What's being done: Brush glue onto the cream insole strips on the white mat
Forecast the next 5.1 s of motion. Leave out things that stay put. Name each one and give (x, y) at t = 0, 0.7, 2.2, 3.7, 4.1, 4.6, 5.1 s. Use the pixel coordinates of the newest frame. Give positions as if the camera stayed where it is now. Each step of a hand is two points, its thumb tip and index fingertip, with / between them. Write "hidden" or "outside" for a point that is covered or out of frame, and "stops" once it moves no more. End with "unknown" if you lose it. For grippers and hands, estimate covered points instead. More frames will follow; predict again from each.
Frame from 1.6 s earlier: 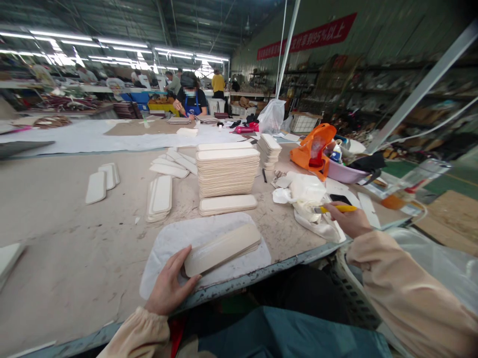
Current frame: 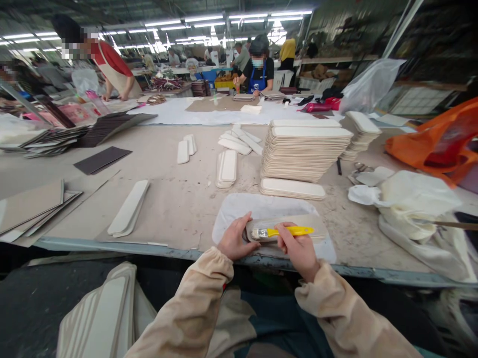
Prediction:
yellow-handled glue brush: (282, 231) (348, 230) (277, 230) (341, 226) (352, 235) (357, 236) (329, 236)
right hand: (280, 225)/(278, 232) (344, 223)/(342, 237) (278, 225)/(274, 230) (338, 221)/(331, 224) (353, 228)/(344, 242) (355, 229)/(345, 241) (327, 231)/(322, 242)

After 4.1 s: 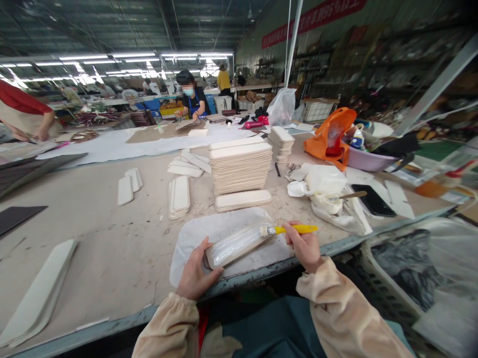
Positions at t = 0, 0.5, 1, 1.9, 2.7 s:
yellow-handled glue brush: (289, 230) (293, 229) (275, 237) (261, 242) (277, 230)
right hand: (287, 224)/(287, 238) (289, 224)/(288, 236) (271, 234)/(272, 244) (256, 239)/(254, 252) (274, 227)/(271, 228)

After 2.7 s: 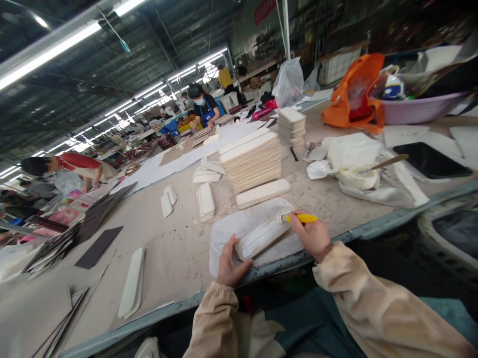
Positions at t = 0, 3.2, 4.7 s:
yellow-handled glue brush: (297, 218) hidden (322, 210)
cream insole top strip: (131, 281) (187, 246) (194, 243)
small pile of cream strips: (134, 284) (190, 252) (193, 259)
left hand: (249, 261)/(235, 236) (186, 273)/(177, 266) (182, 266)/(184, 272)

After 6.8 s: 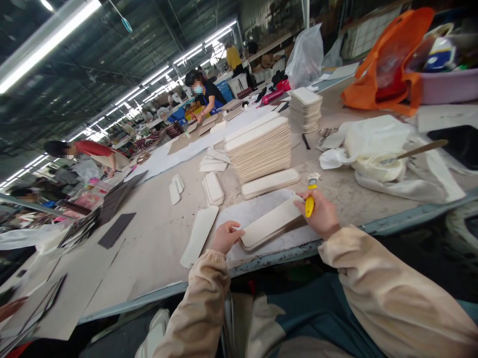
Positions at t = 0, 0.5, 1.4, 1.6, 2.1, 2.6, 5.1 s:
beige insole base strip: (273, 230) (273, 230) (270, 224) (271, 223) (272, 222) (273, 221) (292, 235)
cream insole top strip: (271, 222) (270, 225) (271, 224) (271, 225) (270, 225) (270, 225) (283, 238)
left hand: (245, 232)/(240, 229) (243, 234)/(241, 230) (244, 239)/(243, 233) (244, 239)/(243, 235) (245, 238)/(243, 235) (246, 237)/(242, 235) (264, 260)/(259, 255)

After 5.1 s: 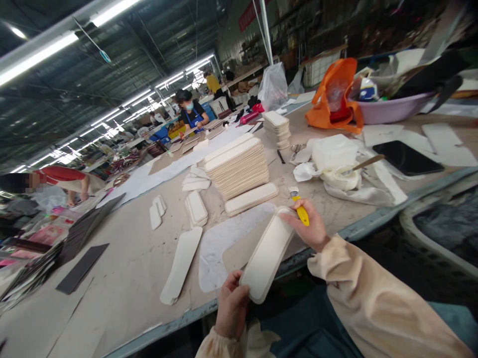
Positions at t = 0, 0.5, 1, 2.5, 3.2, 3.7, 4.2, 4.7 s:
yellow-handled glue brush: hidden (297, 212) (295, 216) (292, 218) (292, 220) stops
beige insole base strip: (267, 257) (275, 268) (283, 274) (278, 271) stops
cream insole top strip: (267, 256) (275, 267) (282, 273) (278, 270) stops
left hand: (248, 284)/(245, 278) (262, 304)/(267, 292) (280, 310)/(294, 306) (284, 307)/(286, 303) (285, 307)/(283, 302) (286, 307)/(284, 302) (285, 305)/(283, 297) (284, 304)/(282, 294)

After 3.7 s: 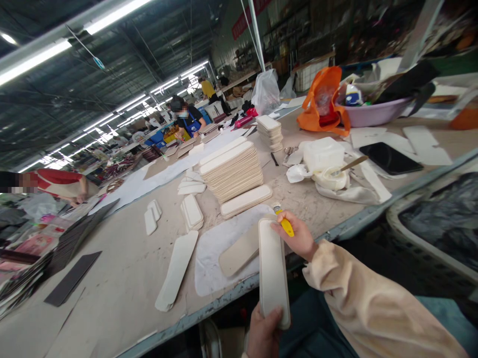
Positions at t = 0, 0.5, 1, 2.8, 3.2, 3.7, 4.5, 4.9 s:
yellow-handled glue brush: (284, 222) (285, 223) (282, 223) hidden (295, 216) (294, 214) (302, 212) (298, 208)
beige insole base strip: (274, 271) (274, 273) (272, 271) (277, 265) (276, 266) (276, 268) (269, 268) (258, 255)
cream insole top strip: (274, 271) (274, 272) (272, 270) (277, 264) (276, 265) (276, 267) (269, 266) (258, 254)
left hand: (280, 307)/(279, 302) (280, 305)/(279, 298) (279, 304)/(278, 294) (282, 311)/(277, 297) (278, 308)/(274, 296) (279, 309)/(273, 296) (261, 309)/(258, 295) (242, 289)/(242, 277)

